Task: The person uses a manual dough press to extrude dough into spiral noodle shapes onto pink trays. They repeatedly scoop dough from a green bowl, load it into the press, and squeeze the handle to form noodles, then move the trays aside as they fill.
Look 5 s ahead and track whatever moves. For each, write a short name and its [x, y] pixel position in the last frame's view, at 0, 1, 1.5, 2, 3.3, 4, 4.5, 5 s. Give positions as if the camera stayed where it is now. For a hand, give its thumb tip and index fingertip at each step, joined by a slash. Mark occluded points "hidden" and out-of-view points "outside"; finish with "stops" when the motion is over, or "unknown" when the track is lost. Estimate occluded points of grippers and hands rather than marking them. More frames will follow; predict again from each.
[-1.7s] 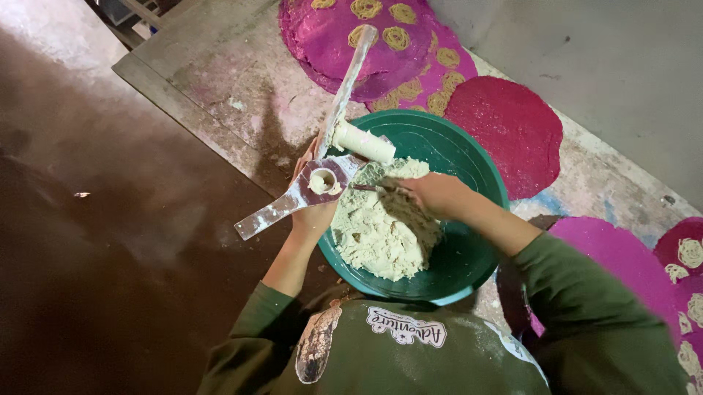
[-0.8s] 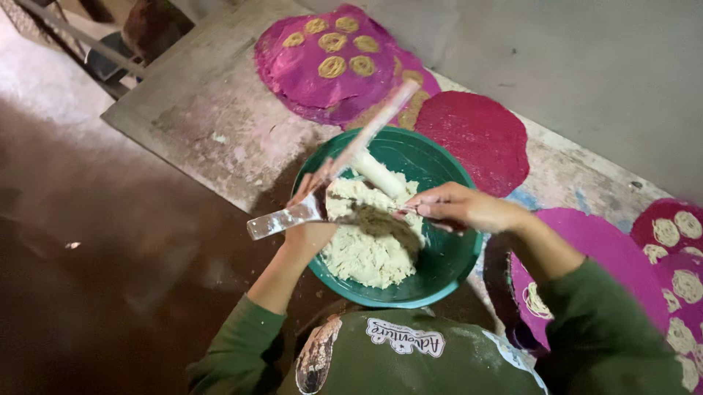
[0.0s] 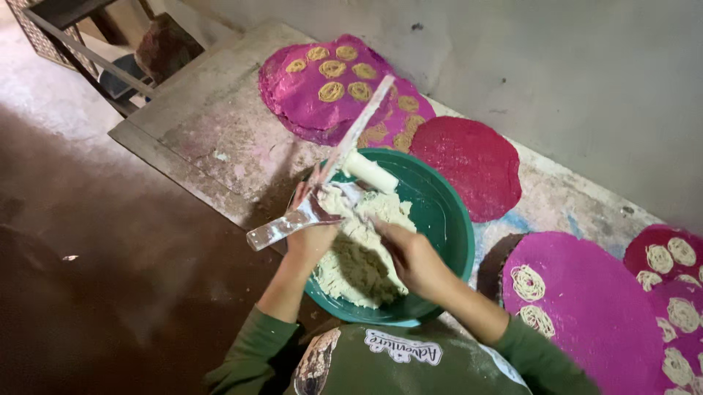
wooden dough press: [327, 192] [357, 228] [346, 208] [389, 306] outside outside outside [693, 381]
long flat dough spatula: [371, 226] [407, 237] [341, 262] stops
round pink mesh tray: [582, 307] [582, 307] [582, 307] [582, 307] [582, 307] [623, 352] [606, 316] [657, 307]
left hand: [340, 205]/[330, 176] [360, 242]/[357, 214] [347, 259]/[352, 242] [411, 329]/[420, 288] [538, 350]/[533, 335] [539, 314]/[522, 302] [530, 317]/[533, 309] [613, 274]/[645, 273]
right hand: [382, 240]/[368, 216] [392, 253]/[390, 242] [408, 222]/[417, 153] [449, 348]/[440, 335] outside outside outside outside

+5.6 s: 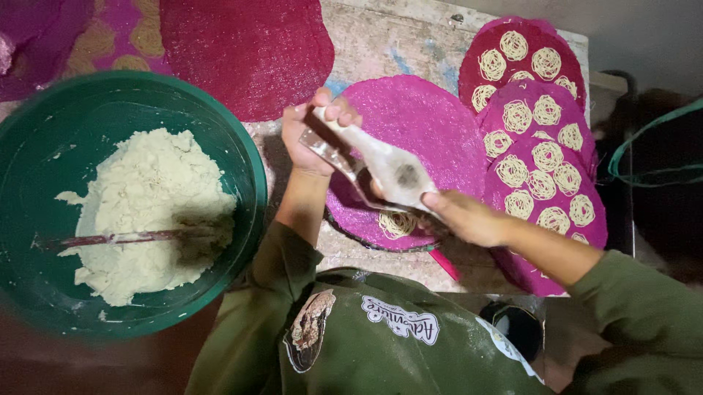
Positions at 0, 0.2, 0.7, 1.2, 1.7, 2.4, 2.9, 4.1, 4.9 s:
wooden dough press: [390, 181] [392, 180] [393, 178] [399, 167] [405, 149] [381, 109] [380, 102] [459, 113] [410, 96]
round pink mesh tray: [409, 148] [409, 148] [409, 148] [409, 148] [409, 148] [409, 148] [409, 148] [399, 163] [399, 166]
left hand: [303, 108]/[320, 107] [306, 114]/[324, 113] [310, 109]/[325, 111] [336, 128]/[358, 141] [327, 125]/[345, 105] [287, 54]/[308, 60] [286, 42]/[307, 53] [331, 147]/[329, 135] [318, 1]/[361, 17]
right hand: [429, 197]/[427, 229] [431, 195]/[429, 229] [431, 191]/[434, 225] [434, 184]/[425, 185] [448, 172]/[430, 194] [416, 114]/[426, 148] [414, 110]/[420, 135] [493, 148]/[446, 157] [450, 101]/[444, 143]

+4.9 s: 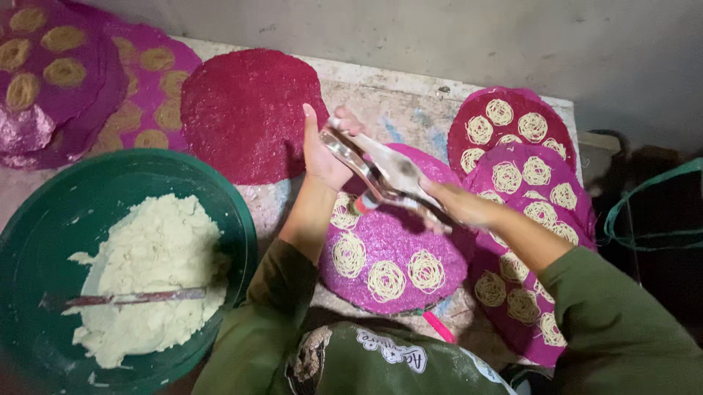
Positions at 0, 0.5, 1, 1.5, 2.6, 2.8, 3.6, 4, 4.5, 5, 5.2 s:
wooden dough press: [387, 178] [378, 147] [382, 137] [389, 130] [400, 241] [397, 227] [422, 221] [437, 217] outside outside outside
left hand: [301, 102]/[336, 115] [298, 96]/[317, 114] [301, 87]/[322, 104] [333, 112]/[355, 137] [324, 184]/[344, 202] [322, 171]/[343, 190] [370, 199]/[397, 215] [371, 224]/[367, 199] outside outside outside
right hand: [426, 181]/[424, 217] [404, 154]/[415, 177] [410, 146]/[421, 165] [414, 144]/[414, 155] [431, 252]/[435, 260] [427, 243]/[433, 245] [455, 241]/[460, 256] [461, 245]/[459, 250] outside outside [90, 335]/[74, 322]

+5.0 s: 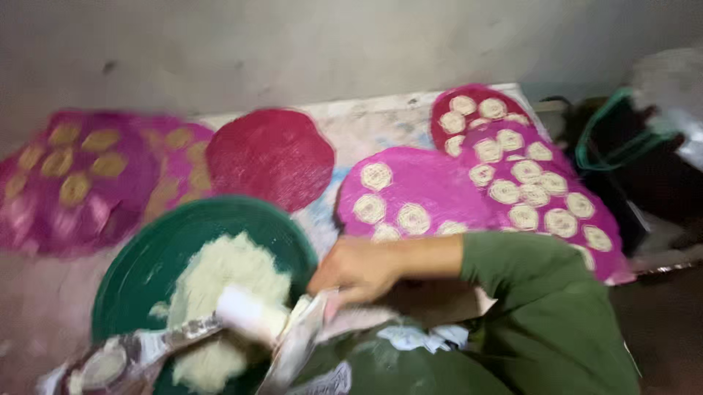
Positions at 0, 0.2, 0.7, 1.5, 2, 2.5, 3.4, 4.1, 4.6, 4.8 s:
wooden dough press: [231, 329] [206, 327] [139, 329] [138, 337] [78, 325] [112, 341] [93, 327] [65, 349] [73, 347] [82, 344]
long flat dough spatula: hidden hidden [229, 282] [210, 241] [235, 284] [235, 246] [209, 255] [221, 286] [280, 313] [290, 319]
left hand: [271, 381]/[288, 381] outside/[248, 388] [145, 374]/[144, 359] [136, 391]/[138, 378] [112, 354]/[116, 339] [137, 348]/[82, 325] [141, 323]/[51, 313] [99, 344]/[33, 336] [109, 341]/[49, 334] [114, 341]/[63, 329]
right hand: [330, 321]/[328, 301] [279, 261]/[270, 250] [200, 317]/[191, 305] [186, 262]/[141, 255] [232, 305]/[196, 301] [213, 266]/[197, 264] [191, 283]/[154, 275] [222, 294]/[193, 291] [274, 327]/[260, 328] [281, 333]/[243, 339]

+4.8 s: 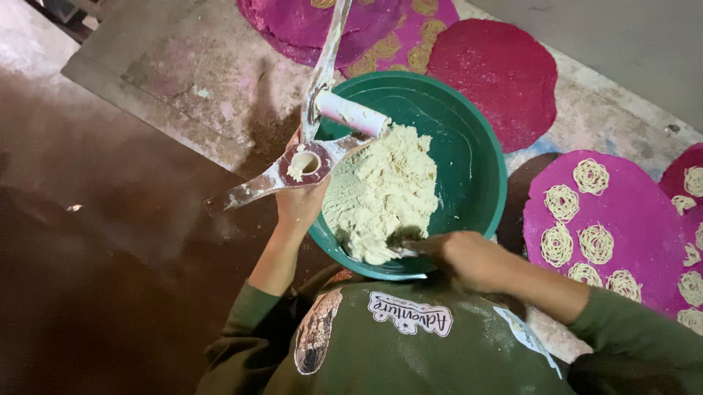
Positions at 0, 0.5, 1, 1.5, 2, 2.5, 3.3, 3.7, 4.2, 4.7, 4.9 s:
wooden dough press: [310, 151] [370, 177] [365, 167] [352, 161] [328, 128] [335, 108] [633, 306] [697, 370] outside outside outside
long flat dough spatula: [417, 248] [415, 177] [438, 177] [404, 165] [377, 137] [386, 159] [369, 234] stops
left hand: [329, 167]/[306, 128] [377, 191]/[370, 169] [371, 193]/[374, 152] [367, 177]/[366, 132] [341, 138]/[317, 96] [350, 132]/[314, 76] [579, 318]/[584, 281] [672, 391]/[688, 364] outside outside outside
right hand: [445, 264]/[406, 241] [435, 194]/[437, 186] [419, 202]/[412, 188] [453, 182]/[435, 170] [410, 164]/[387, 130] [401, 174]/[385, 145] outside outside outside outside outside

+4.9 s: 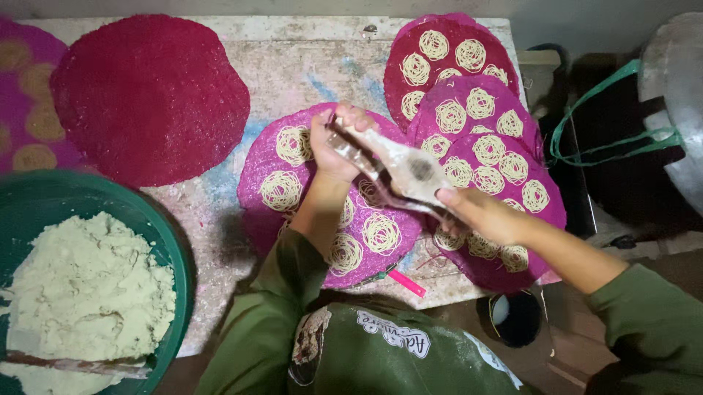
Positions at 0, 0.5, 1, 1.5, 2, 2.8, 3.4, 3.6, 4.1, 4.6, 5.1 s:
wooden dough press: [401, 176] [406, 170] [412, 159] [397, 161] [351, 135] [361, 113] [383, 103] [388, 139] [400, 124] [403, 117] [407, 104]
left hand: [325, 108]/[338, 117] [329, 103]/[344, 113] [353, 128]/[372, 150] [312, 110]/[348, 97] [261, 79]/[285, 86] [272, 62]/[298, 61] [309, 115]/[314, 104] [302, 72]/[337, 78] [321, 68]/[339, 83] [318, 63]/[345, 82] [351, 88]/[362, 115]
right hand: [443, 192]/[447, 229] [445, 187]/[454, 219] [447, 179]/[440, 195] [438, 173]/[425, 205] [386, 145]/[400, 181] [394, 125]/[410, 153] [414, 125]/[418, 152] [431, 142]/[425, 176] [432, 131]/[439, 159] [434, 129]/[447, 152] [439, 125]/[444, 121]

